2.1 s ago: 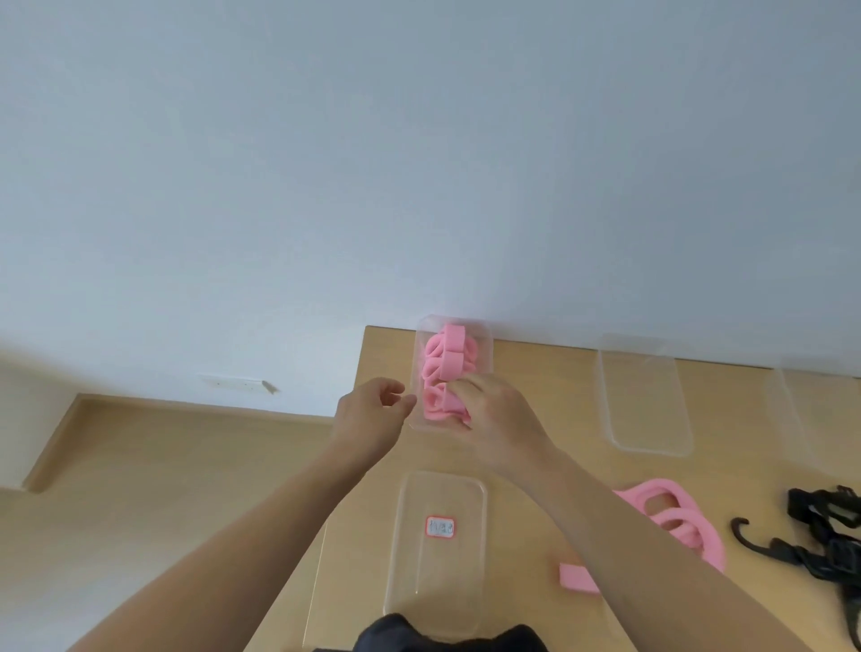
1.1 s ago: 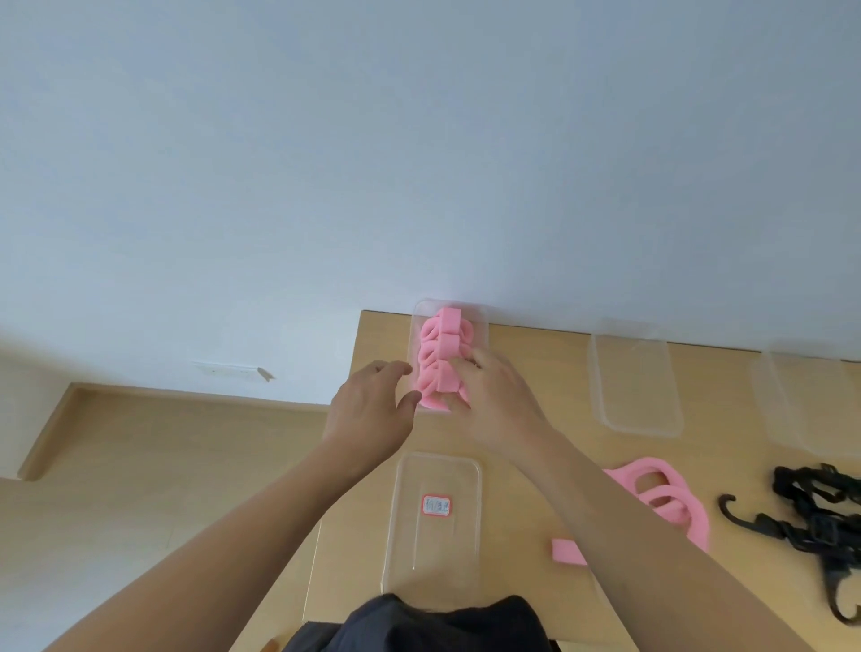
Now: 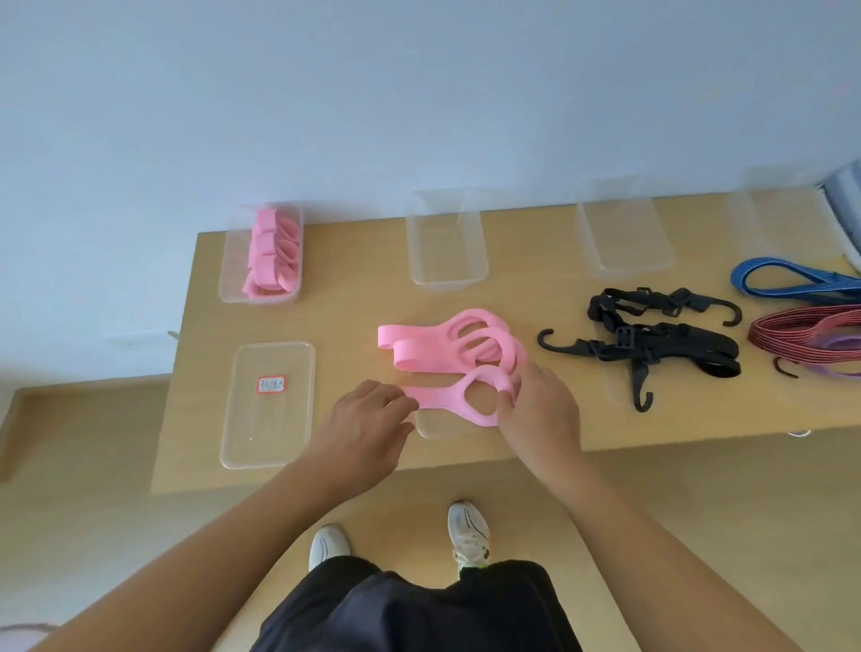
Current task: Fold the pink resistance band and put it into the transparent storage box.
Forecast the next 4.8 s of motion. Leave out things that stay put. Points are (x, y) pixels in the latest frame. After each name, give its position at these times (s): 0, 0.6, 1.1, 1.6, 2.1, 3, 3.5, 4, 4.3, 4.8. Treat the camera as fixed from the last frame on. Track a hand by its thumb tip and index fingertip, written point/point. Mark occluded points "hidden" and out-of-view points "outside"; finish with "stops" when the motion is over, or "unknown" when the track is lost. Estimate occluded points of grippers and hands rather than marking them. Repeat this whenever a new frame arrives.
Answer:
pink resistance band: (457, 398) (449, 352) (461, 231) (450, 207) (415, 202) (406, 239) (426, 261) (417, 261) (426, 264) (423, 257)
left hand: (399, 433)/(405, 414) (434, 362)/(434, 328) (491, 170)/(485, 186) (432, 145)/(488, 126) (391, 130)/(441, 112) (396, 187)/(419, 202) (363, 229)/(432, 212) (375, 168)/(440, 185) (418, 205)/(440, 183) (415, 196)/(434, 183)
right hand: (509, 386)/(514, 387) (481, 302)/(473, 303) (572, 66)/(562, 41) (494, 116)/(458, 90) (436, 85)/(419, 43) (433, 178)/(420, 180) (452, 175)/(451, 187) (439, 182)/(423, 181) (471, 179)/(419, 172) (433, 161)/(429, 191)

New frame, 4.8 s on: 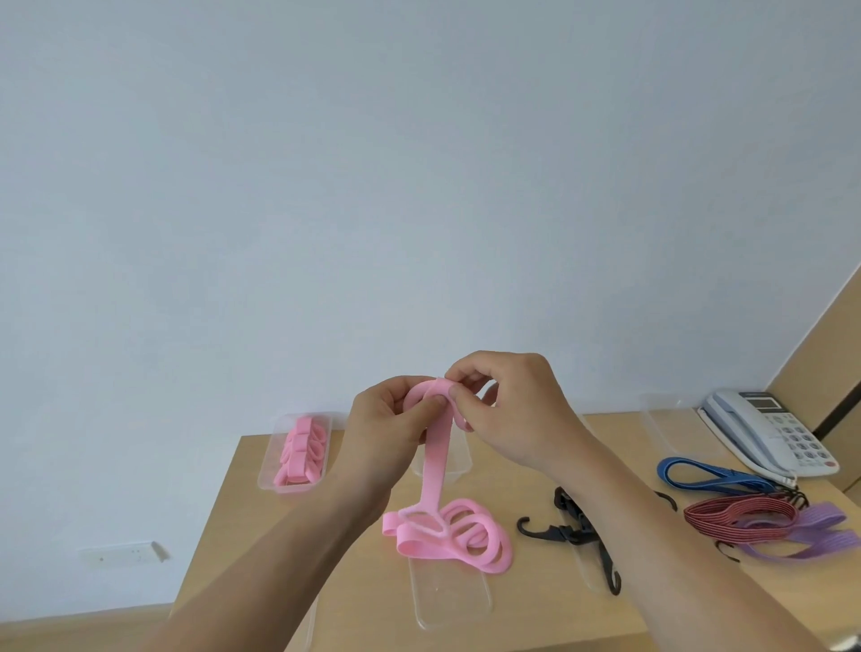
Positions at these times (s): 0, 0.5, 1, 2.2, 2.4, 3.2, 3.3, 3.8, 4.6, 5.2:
pink resistance band: (437, 433) (431, 436) (431, 436) (443, 429) (443, 428) (451, 424) (453, 423) (454, 429) stops
left hand: (437, 400)/(445, 395) (443, 388)/(448, 421) (443, 401)/(460, 416) (446, 392)/(463, 417) (448, 389)/(455, 425) (412, 367)/(450, 387) (422, 366)/(455, 386) (463, 389)/(470, 403) (456, 389)/(466, 421) (455, 396)/(465, 416)
right hand: (448, 386)/(447, 397) (460, 379)/(456, 386) (466, 382)/(455, 381) (463, 386)/(458, 390) (465, 385)/(460, 387) (470, 383)/(457, 383) (471, 385)/(458, 388) (475, 385)/(457, 383) (475, 385)/(465, 394) (474, 383)/(462, 391)

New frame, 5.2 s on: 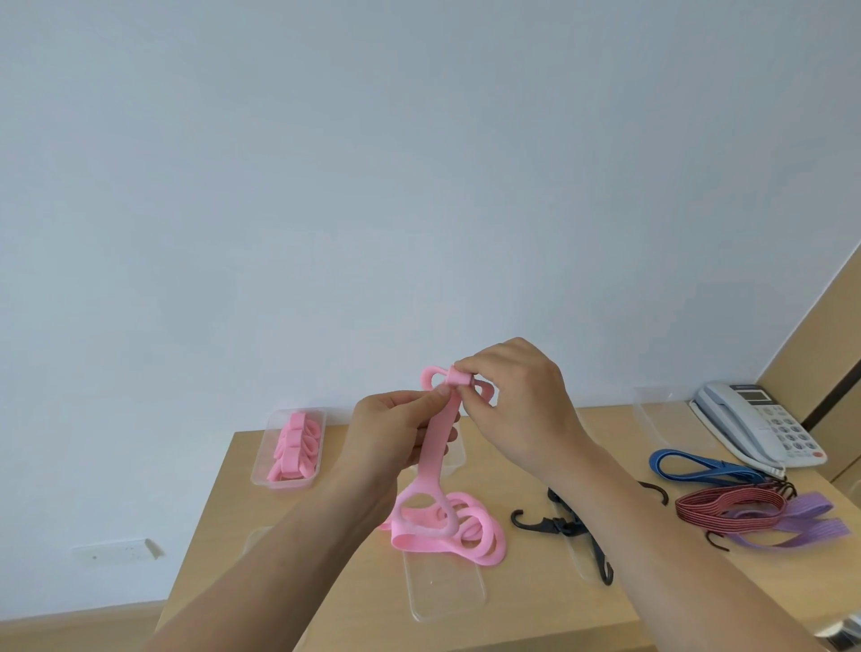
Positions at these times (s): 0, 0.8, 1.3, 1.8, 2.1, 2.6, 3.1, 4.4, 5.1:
pink resistance band: (440, 425) (436, 419) (435, 417) (442, 409) (439, 405) (445, 410) (454, 419) (453, 411) (449, 420)
left hand: (447, 389)/(458, 409) (439, 394)/(454, 393) (440, 395)/(453, 405) (416, 399)/(444, 395) (411, 354)/(443, 378) (433, 388)/(453, 386) (450, 399)/(460, 395) (449, 410)/(455, 405) (442, 422)/(456, 417)
right hand: (466, 377)/(455, 384) (461, 375)/(448, 367) (461, 383)/(450, 379) (457, 376)/(452, 373) (460, 375)/(449, 371) (477, 376)/(461, 360) (468, 377)/(455, 379) (466, 374)/(452, 360) (459, 411)/(447, 390)

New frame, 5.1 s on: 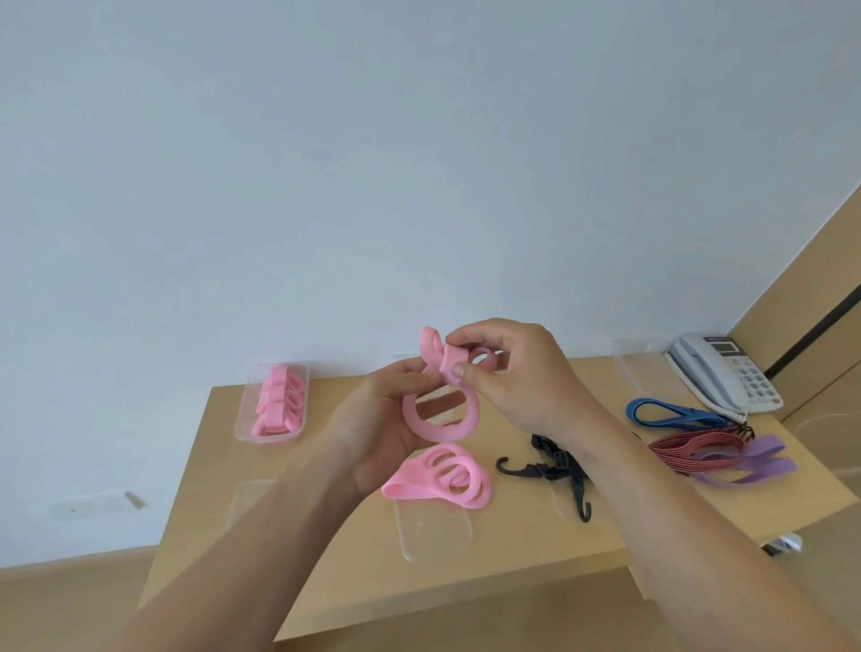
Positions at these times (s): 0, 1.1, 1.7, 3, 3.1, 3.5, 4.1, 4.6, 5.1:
pink resistance band: (449, 378) (396, 395) (413, 373) (406, 377) (408, 378) (416, 380) stops
pink resistance band: (420, 467) (420, 467) (420, 467) (420, 467) (420, 467) (421, 461) (428, 441) (478, 385) (484, 331)
left hand: (442, 380)/(454, 374) (399, 370)/(415, 372) (412, 345)/(425, 359) (394, 392)/(392, 392) (392, 392)/(388, 390) (390, 450)/(390, 445) (418, 464)/(406, 437) (468, 390)/(471, 379) (503, 286)/(511, 286)
right hand: (460, 368)/(447, 347) (410, 425)/(400, 402) (421, 393)/(413, 371) (419, 385)/(417, 378) (420, 386)/(418, 376) (464, 439)/(470, 440) (443, 423)/(438, 421) (479, 314)/(475, 297) (577, 194)/(553, 188)

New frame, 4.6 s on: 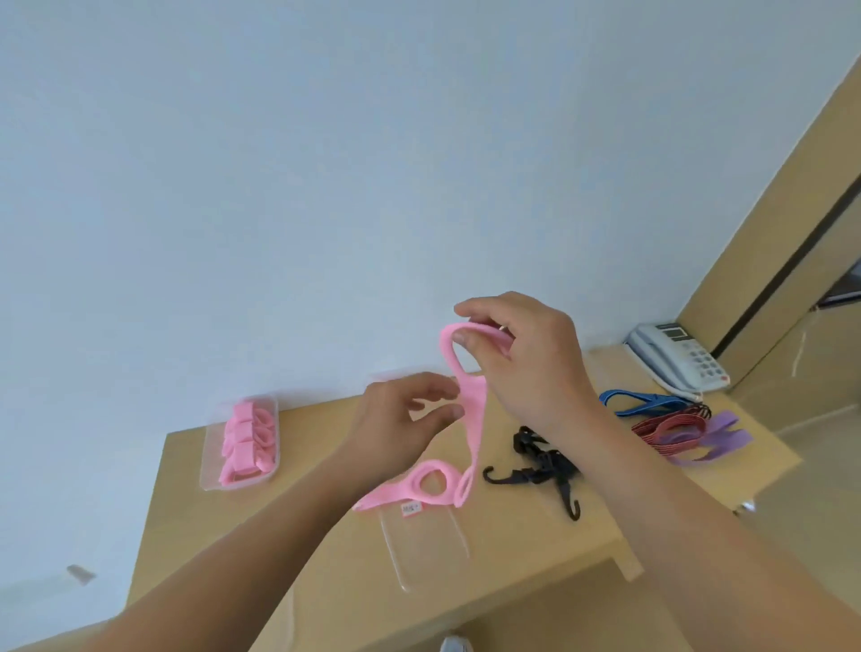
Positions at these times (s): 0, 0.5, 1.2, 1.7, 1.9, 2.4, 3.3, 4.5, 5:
pink resistance band: (474, 403) (479, 351) (454, 318) (469, 293) (472, 296) (480, 314) (473, 343) (484, 353) (478, 366)
left hand: (458, 407)/(460, 396) (492, 301)/(499, 300) (459, 244)/(473, 242) (460, 237)/(482, 234) (463, 240)/(474, 233) (461, 264)/(480, 246) (467, 293)/(471, 294) (476, 315)/(477, 291) (487, 314)/(471, 284)
right hand: (465, 329)/(459, 312) (566, 205)/(541, 201) (480, 243)/(466, 233) (480, 237)/(479, 211) (492, 224)/(485, 213) (497, 245)/(476, 228) (492, 269)/(492, 271) (515, 294)/(486, 286) (500, 279)/(486, 300)

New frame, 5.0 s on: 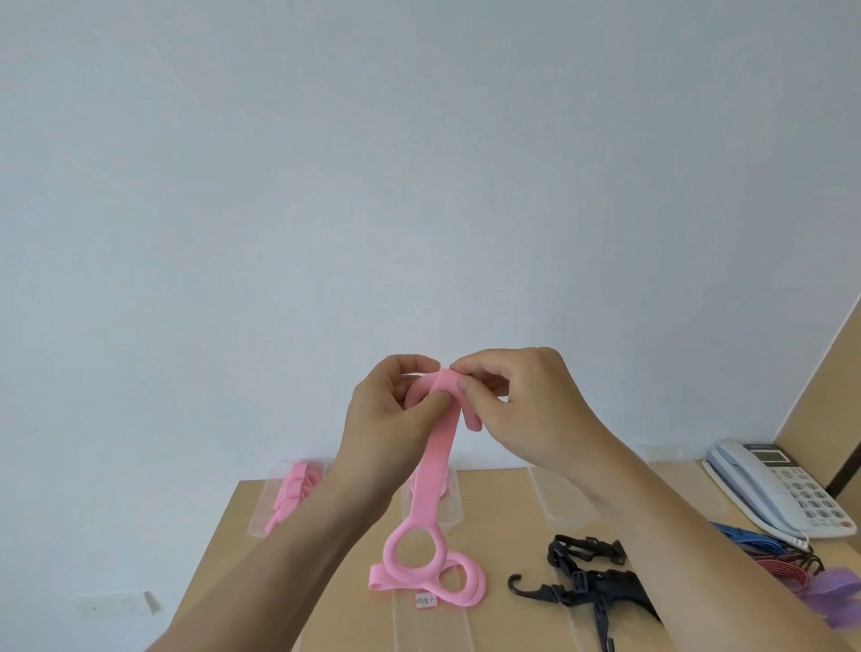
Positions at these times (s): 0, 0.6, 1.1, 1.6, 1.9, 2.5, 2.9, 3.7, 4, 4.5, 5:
pink resistance band: (439, 444) (436, 439) (434, 430) (438, 424) (445, 412) (442, 419) (438, 435) (444, 442) (441, 435) (446, 445) (443, 455)
left hand: (444, 400)/(443, 375) (451, 390)/(448, 408) (443, 387)/(459, 400) (438, 382)/(458, 394) (439, 378)/(457, 387) (438, 387)/(458, 396) (447, 397)/(460, 408) (409, 393)/(444, 406) (429, 395)/(457, 402) (445, 415)/(459, 404) (446, 421)/(421, 396)
right hand: (459, 373)/(447, 389) (474, 376)/(460, 378) (473, 376)/(458, 371) (461, 370)/(449, 363) (471, 366)/(475, 342) (468, 360)/(467, 340) (458, 388)/(457, 390) (468, 395)/(455, 397) (463, 405)/(447, 391) (466, 401)/(456, 390) (466, 416)/(455, 418)

